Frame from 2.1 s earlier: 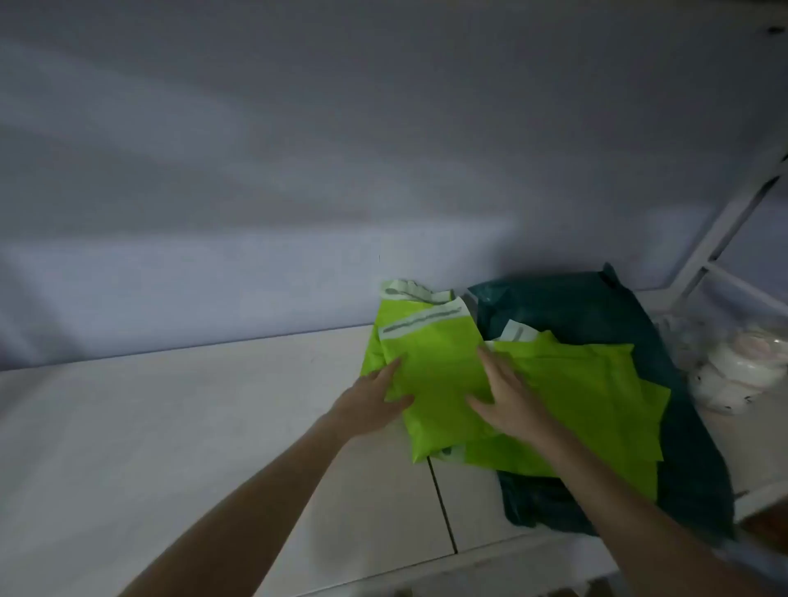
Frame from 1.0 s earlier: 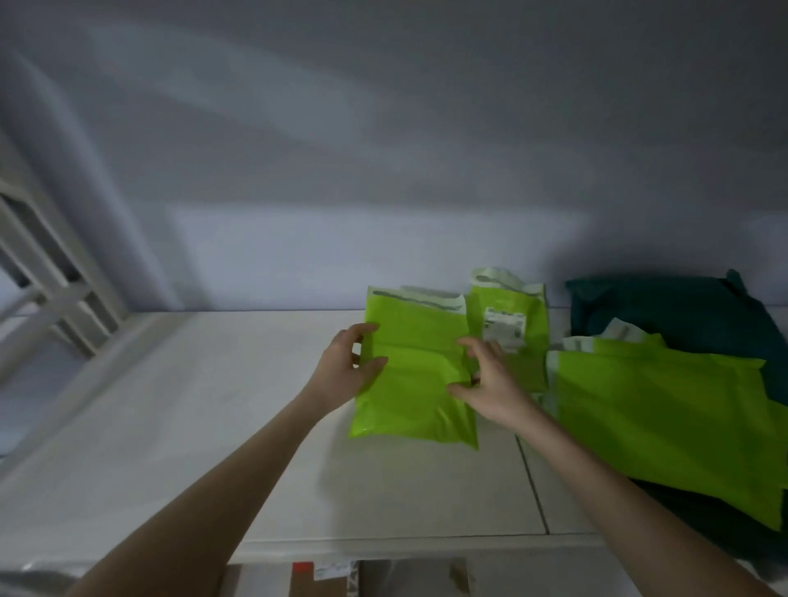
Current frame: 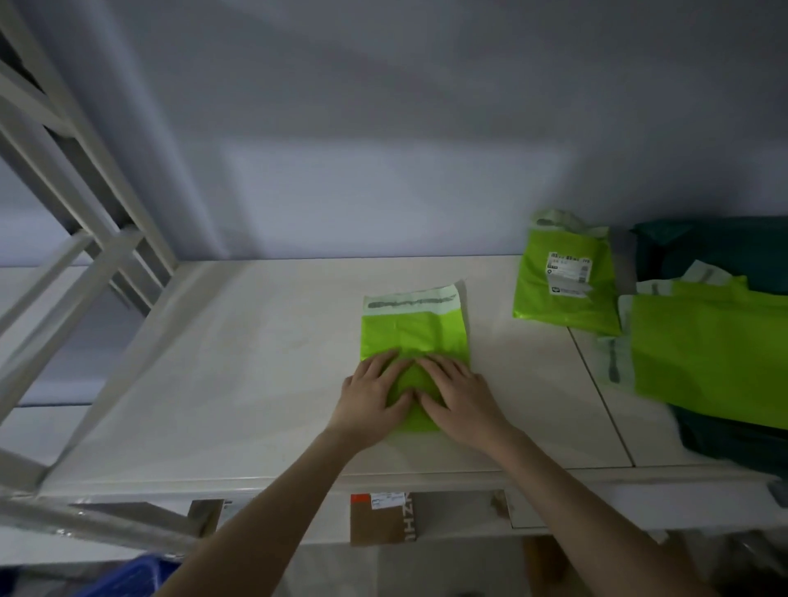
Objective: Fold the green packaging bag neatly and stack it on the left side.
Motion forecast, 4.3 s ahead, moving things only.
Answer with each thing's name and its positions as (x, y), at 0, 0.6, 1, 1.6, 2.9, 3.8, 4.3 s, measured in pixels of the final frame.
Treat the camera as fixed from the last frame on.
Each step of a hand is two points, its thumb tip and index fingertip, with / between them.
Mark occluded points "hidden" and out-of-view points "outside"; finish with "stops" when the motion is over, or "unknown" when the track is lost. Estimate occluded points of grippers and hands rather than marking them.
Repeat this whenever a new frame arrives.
plain lime green mailer bag: (415, 357) (417, 377) (417, 382) (417, 381) (421, 352) (419, 372) (419, 377)
left hand: (412, 391)/(408, 353) (402, 348)/(389, 325) (406, 338)/(411, 309) (414, 337)/(367, 296) (359, 328)/(373, 332) (363, 325)/(341, 318) (364, 339)/(373, 350)
right hand: (419, 388)/(417, 352) (445, 349)/(449, 330) (421, 337)/(414, 310) (421, 338)/(455, 302) (477, 335)/(463, 336) (464, 366)/(477, 347) (465, 356)/(465, 363)

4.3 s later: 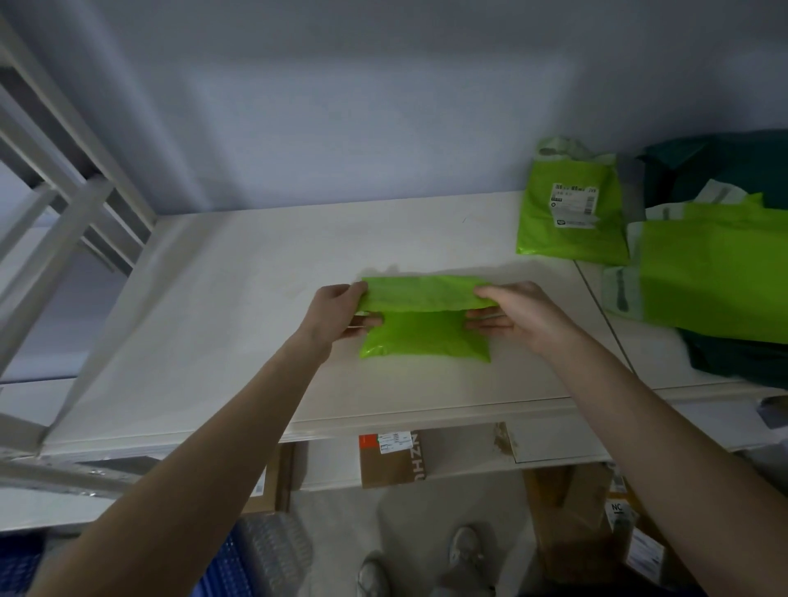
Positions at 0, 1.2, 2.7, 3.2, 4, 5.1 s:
plain lime green mailer bag: (424, 316) (424, 320) (425, 323) (426, 324) (419, 301) (225, 286)
left hand: (364, 281)/(374, 293) (374, 318)/(360, 316) (412, 302)/(413, 278) (411, 305)/(389, 269) (392, 286)/(385, 292) (183, 287)/(162, 268)
right hand: (470, 292)/(471, 299) (469, 336)/(481, 336) (421, 315)/(441, 280) (428, 319)/(449, 271) (461, 313)/(478, 290) (232, 287)/(248, 294)

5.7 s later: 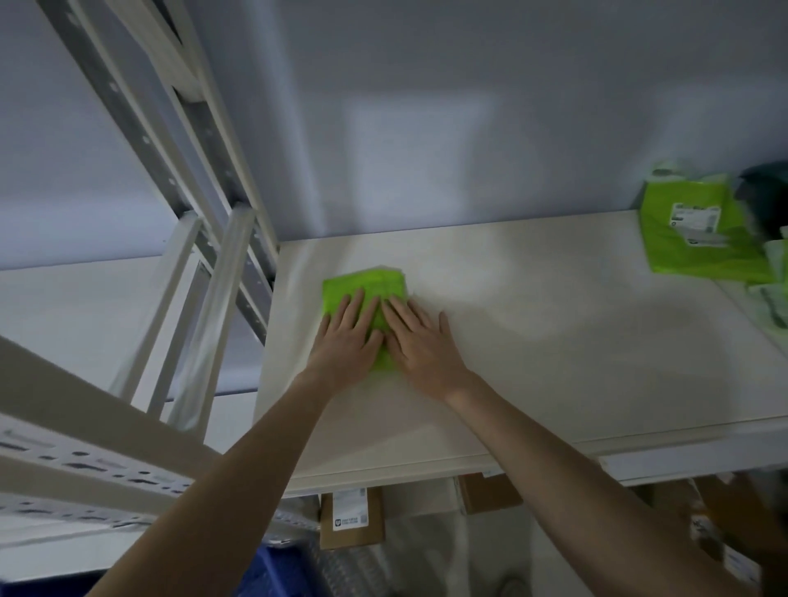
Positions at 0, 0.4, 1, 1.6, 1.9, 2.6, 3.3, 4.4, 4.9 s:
lime green mailer bag with white labels: (699, 227) (699, 227) (699, 227) (704, 224) (698, 225) (685, 220) (637, 215) (653, 237) (629, 249)
stack of flat lime green mailer bags: (773, 295) (773, 295) (773, 295) (773, 295) (773, 295) (773, 295) (772, 312) outside outside
left hand: (379, 326)/(374, 294) (433, 298)/(422, 252) (712, 252)/(699, 202) (700, 269)/(659, 245) (692, 241)/(648, 237) (689, 222)/(675, 223) (643, 216)/(641, 221) (662, 234)/(659, 237) (634, 239)/(630, 253)
right hand: (382, 332)/(383, 305) (470, 285)/(474, 246) (745, 250)/(754, 208) (752, 267)/(753, 240) (754, 249)/(759, 237) (760, 221)/(755, 227) (718, 266)/(704, 251) (782, 241)/(753, 248) (689, 266)/(696, 254)

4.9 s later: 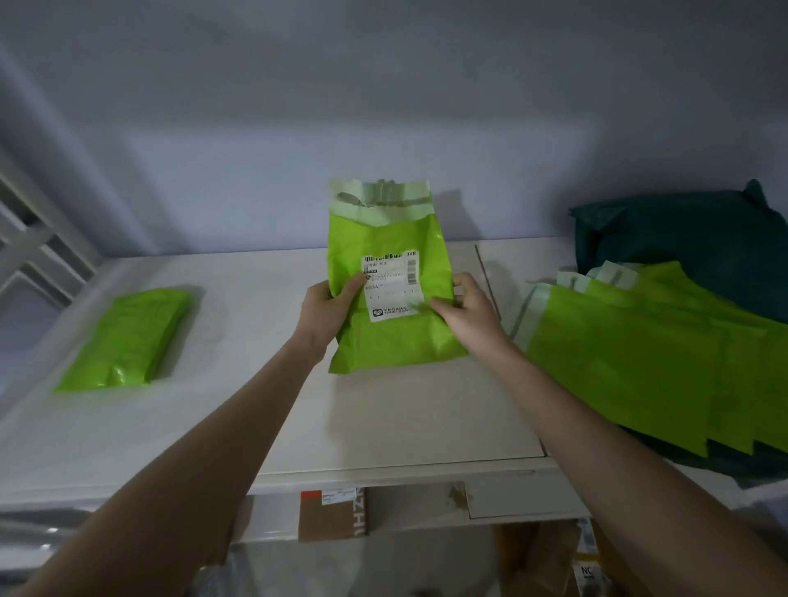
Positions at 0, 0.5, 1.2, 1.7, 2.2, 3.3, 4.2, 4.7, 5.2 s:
lime green mailer bag with white labels: (392, 281) (339, 318) (336, 322) (334, 326) (338, 329) (339, 357) stops
left hand: (362, 272)/(366, 285) (286, 327)/(288, 320) (269, 348)/(276, 349) (268, 355)/(269, 349) (319, 320)/(315, 296) (308, 319)/(301, 305) (334, 329)/(313, 294) (284, 348)/(268, 324) (285, 350)/(288, 342)
right hand: (429, 301)/(438, 289) (378, 334)/(384, 333) (385, 341)/(394, 359) (387, 348)/(408, 375) (344, 310)/(348, 287) (375, 316)/(384, 287) (355, 322)/(371, 285) (388, 340)/(400, 326) (395, 350)/(396, 346)

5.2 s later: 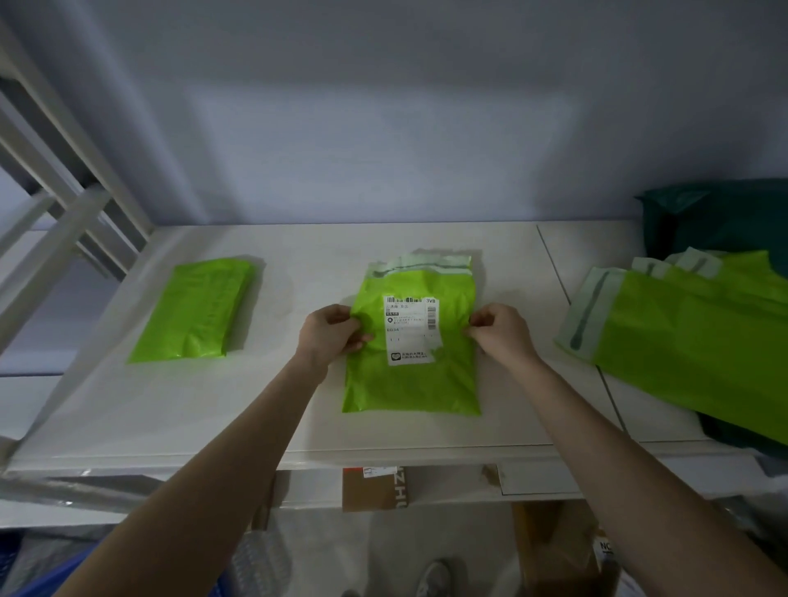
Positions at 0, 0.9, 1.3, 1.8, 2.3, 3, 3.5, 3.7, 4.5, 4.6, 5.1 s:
left hand: (356, 327)/(361, 320) (363, 275)/(367, 299) (376, 305)/(369, 321) (364, 295)/(356, 312) (368, 304)/(355, 312) (371, 310)/(351, 309) (356, 284)/(356, 313) (356, 288)/(357, 296) (413, 323)/(410, 301) (414, 324)/(412, 299) (414, 318)/(414, 287)
right hand: (466, 332)/(468, 327) (475, 277)/(470, 293) (465, 311)/(470, 324) (470, 298)/(483, 306) (471, 305)/(485, 309) (465, 315)/(481, 309) (467, 286)/(475, 310) (466, 290)/(470, 304) (411, 308)/(405, 304) (413, 310)/(408, 302) (419, 303)/(408, 286)

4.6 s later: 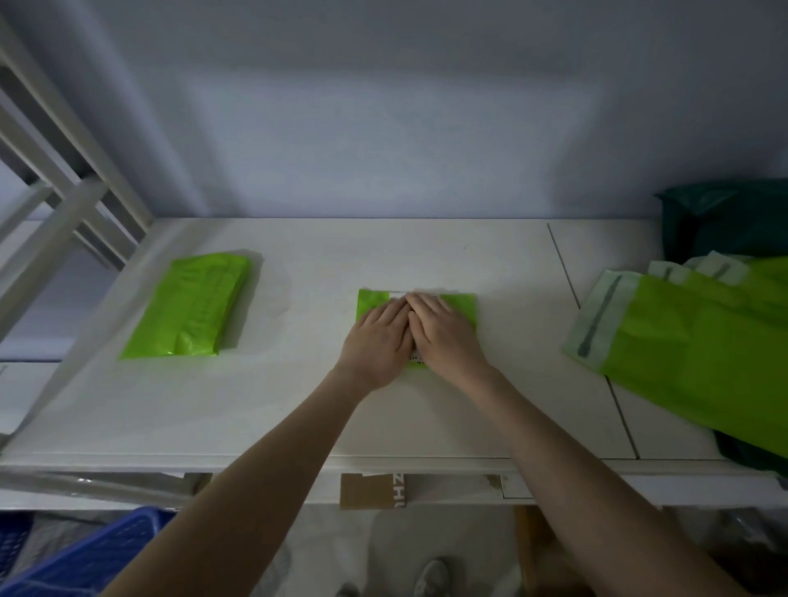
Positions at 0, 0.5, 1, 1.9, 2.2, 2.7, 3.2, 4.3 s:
left hand: (412, 327)/(412, 299) (413, 320)/(415, 287) (417, 324)/(392, 281) (334, 348)/(352, 307) (333, 386)/(363, 353) (356, 378)/(368, 336) (366, 371)/(388, 332) (372, 339)/(363, 314)
right hand: (412, 312)/(408, 302) (419, 304)/(409, 286) (427, 318)/(449, 286) (396, 347)/(405, 323) (363, 380)/(376, 356) (367, 382)/(384, 360) (421, 379)/(434, 362) (464, 348)/(476, 352)

